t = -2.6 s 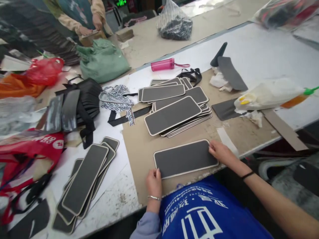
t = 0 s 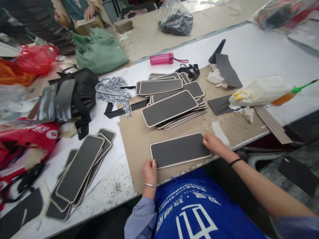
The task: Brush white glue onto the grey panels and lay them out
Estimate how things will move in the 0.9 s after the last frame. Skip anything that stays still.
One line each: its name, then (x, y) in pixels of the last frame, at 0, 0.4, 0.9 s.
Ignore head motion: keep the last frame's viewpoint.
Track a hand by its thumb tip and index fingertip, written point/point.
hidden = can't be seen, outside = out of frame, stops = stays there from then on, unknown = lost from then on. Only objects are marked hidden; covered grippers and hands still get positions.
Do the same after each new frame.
left hand: (154, 161)/(154, 164) (151, 158)/(148, 155) (171, 151)/(168, 139)

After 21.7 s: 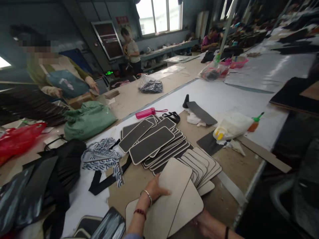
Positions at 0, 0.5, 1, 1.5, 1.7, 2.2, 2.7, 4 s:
stack of beige panels: (174, 195) (175, 195) (175, 196) (179, 187) (184, 183) (184, 180) (186, 181) (183, 187)
left hand: (169, 191)/(164, 172) (166, 222)/(146, 193) (183, 226)/(171, 196) (184, 206)/(163, 193) (161, 209)/(143, 212) (167, 200)/(148, 200) (160, 198)/(150, 194) (161, 202)/(158, 202)
right hand: (182, 193)/(180, 203) (199, 196)/(194, 182) (162, 191)/(165, 185) (192, 157)/(190, 154) (203, 150)/(205, 151) (197, 155)/(199, 152) (199, 160)/(201, 162) (201, 170)/(200, 161)

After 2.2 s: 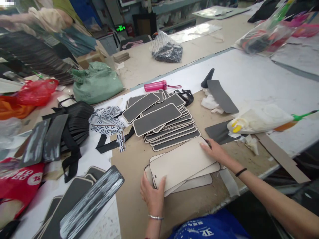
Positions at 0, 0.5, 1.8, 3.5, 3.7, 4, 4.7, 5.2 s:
stack of beige panels: (181, 167) (183, 169) (179, 173) (156, 229) stops
glue-coated grey panel: (92, 202) (92, 202) (92, 202) (79, 212) (56, 227) (88, 223) (121, 217) (163, 206)
left hand: (161, 175)/(144, 170) (155, 171)/(147, 166) (155, 175)/(153, 173) outside outside (116, 227)/(121, 225) (103, 201)/(107, 190) (121, 201)/(122, 196)
right hand: (201, 143)/(204, 140) (202, 149)/(204, 150) (202, 158)/(203, 149) unknown

